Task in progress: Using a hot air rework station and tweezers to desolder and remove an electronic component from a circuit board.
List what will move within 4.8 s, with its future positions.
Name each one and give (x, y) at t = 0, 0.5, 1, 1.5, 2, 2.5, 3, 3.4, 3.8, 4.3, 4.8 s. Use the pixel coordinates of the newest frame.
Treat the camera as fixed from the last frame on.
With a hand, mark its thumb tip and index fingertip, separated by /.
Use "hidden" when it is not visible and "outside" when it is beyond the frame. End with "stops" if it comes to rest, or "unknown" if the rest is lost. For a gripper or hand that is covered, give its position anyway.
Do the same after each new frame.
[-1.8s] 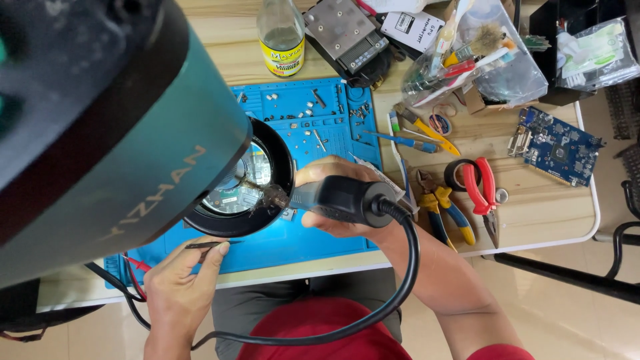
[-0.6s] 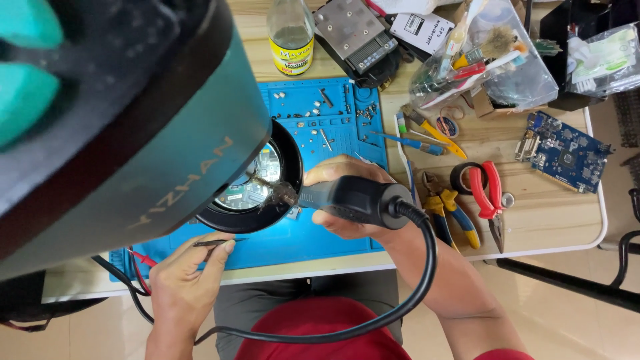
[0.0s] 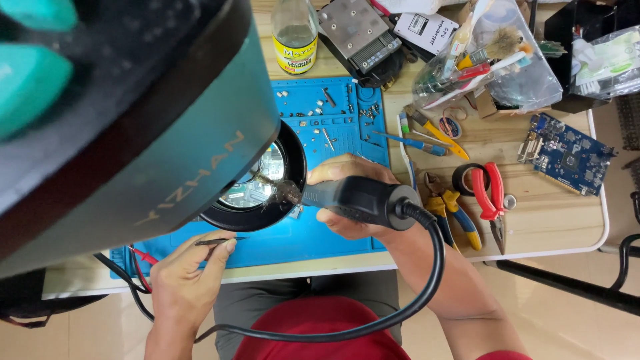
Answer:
black hot air gun handpiece: (356, 199) (356, 199) (359, 198) (366, 195) (364, 193) (365, 191) (367, 190) (366, 189) (366, 186) stops
right hand: (322, 217)/(314, 179) (322, 217)/(316, 179) (324, 216)/(317, 180) (323, 213)/(321, 188) (321, 214)/(344, 204) (325, 209)/(329, 178) (324, 206)/(323, 181) (325, 206)/(328, 177) (325, 206)/(320, 184) (326, 203)/(318, 182) (322, 205)/(322, 190)

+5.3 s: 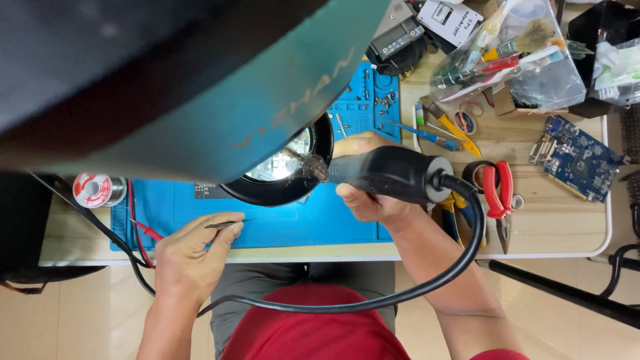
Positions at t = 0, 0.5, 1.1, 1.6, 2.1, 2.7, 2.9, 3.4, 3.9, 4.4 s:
right hand: (341, 188)/(337, 171) (341, 188)/(345, 161) (342, 185)/(333, 161) (343, 187)/(332, 163) (343, 185)/(340, 154) (344, 188)/(335, 164) (344, 190)/(336, 158) (343, 192)/(332, 161) (344, 189)/(333, 157) (342, 194)/(331, 164)

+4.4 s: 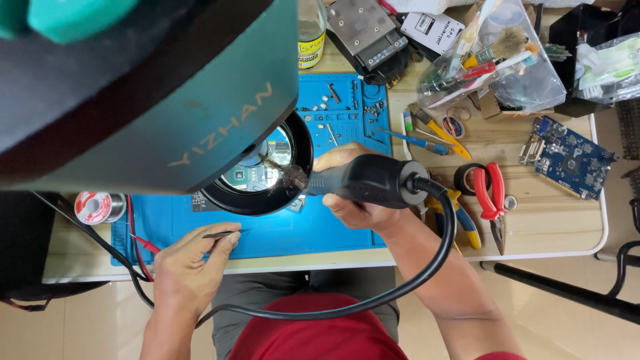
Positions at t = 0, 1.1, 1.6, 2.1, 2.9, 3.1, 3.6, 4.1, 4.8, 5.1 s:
black hot air gun handpiece: (363, 180) (361, 185) (354, 201) (354, 201) (353, 199) (355, 200) (354, 201) (358, 195) (372, 178) (370, 177)
right hand: (329, 200)/(319, 172) (328, 204)/(317, 172) (306, 210)/(321, 195) (310, 207)/(326, 175) (313, 214)/(330, 171) (310, 197)/(319, 184) (313, 194)/(321, 183) (321, 210)/(321, 181) (325, 200)/(319, 174) (311, 200)/(321, 169)

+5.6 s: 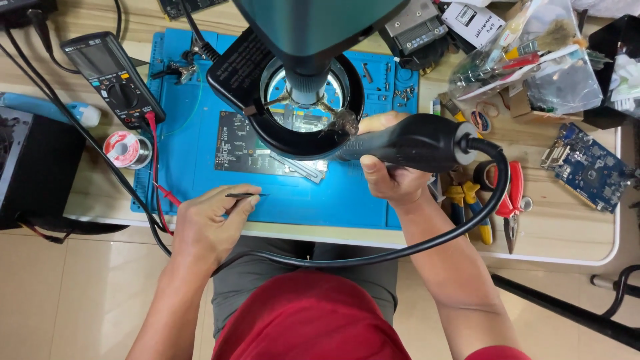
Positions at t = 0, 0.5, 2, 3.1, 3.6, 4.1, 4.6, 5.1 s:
black hot air gun handpiece: (407, 143) (406, 144) (404, 141) (398, 139) (398, 138) (399, 138) (397, 138) (394, 142)
left hand: (251, 196)/(261, 187) (254, 197)/(261, 188) (253, 197)/(261, 189) (253, 199)/(258, 199) (254, 199)/(259, 200) (253, 199)/(259, 195) (252, 199)/(258, 199) (252, 200)/(257, 203)
right hand: (352, 156)/(363, 135) (352, 162)/(374, 130) (367, 156)/(364, 132) (367, 156)/(358, 133) (367, 155)/(359, 139) (367, 156)/(359, 134) (365, 156)/(358, 134) (360, 161)/(354, 135)

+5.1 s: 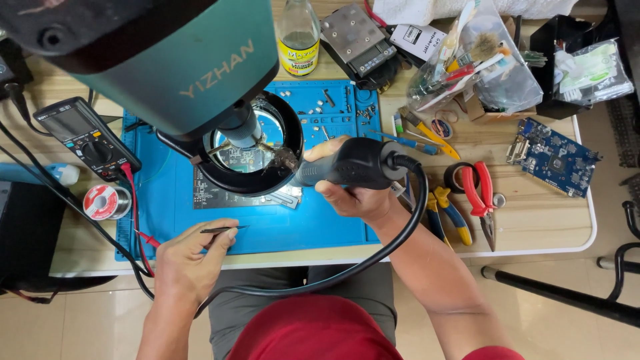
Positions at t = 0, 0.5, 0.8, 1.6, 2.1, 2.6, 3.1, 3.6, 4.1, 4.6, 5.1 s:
black hot air gun handpiece: (349, 165) (342, 175) (342, 176) (341, 175) (358, 173) (362, 181) (369, 188) (366, 192) (365, 191) (364, 189) (347, 193)
left hand: (231, 234)/(236, 237) (231, 234)/(236, 236) (230, 234)/(235, 239) (229, 233)/(234, 236) (232, 229)/(235, 224) (229, 231)/(237, 225) (228, 232)/(237, 224) (227, 231)/(237, 223) (228, 233)/(237, 226) (227, 232)/(237, 224) (232, 234)/(238, 234)
right hand: (319, 187)/(313, 162) (315, 197)/(306, 167) (314, 197)/(305, 166) (313, 197)/(306, 167) (319, 194)/(309, 164) (317, 198)/(338, 164) (337, 202)/(349, 181) (339, 209)/(363, 171) (336, 208)/(363, 169) (331, 206)/(357, 172) (314, 214)/(330, 196)

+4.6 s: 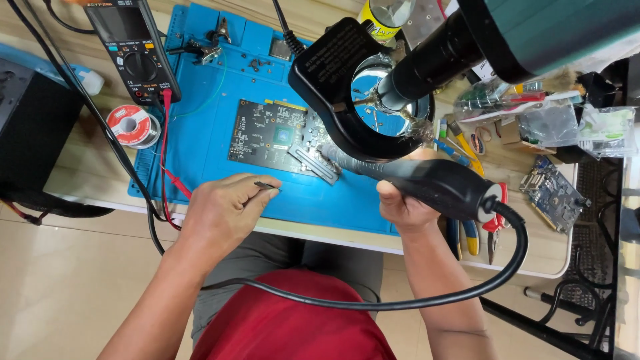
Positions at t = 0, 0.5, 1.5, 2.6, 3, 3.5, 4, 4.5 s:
black hot air gun handpiece: (415, 180) (417, 179) (422, 176) (428, 181) (423, 180) (418, 182) (430, 186) (426, 186)
black tweezers: (264, 186) (265, 185) (259, 183) (266, 185) (266, 186) (265, 185) (228, 152) (191, 99)
left hand: (269, 190)/(280, 184) (275, 193)/(277, 195) (269, 194)/(276, 189) (274, 189)/(282, 185) (271, 190)/(281, 186) (271, 190)/(281, 185) (249, 161)/(251, 153) (207, 99)/(212, 91)
right hand: (376, 189)/(413, 163) (383, 192)/(393, 179) (398, 183)/(387, 160) (372, 185)/(393, 165) (383, 191)/(394, 173) (377, 192)/(391, 171) (387, 194)/(401, 173) (381, 195)/(391, 168)

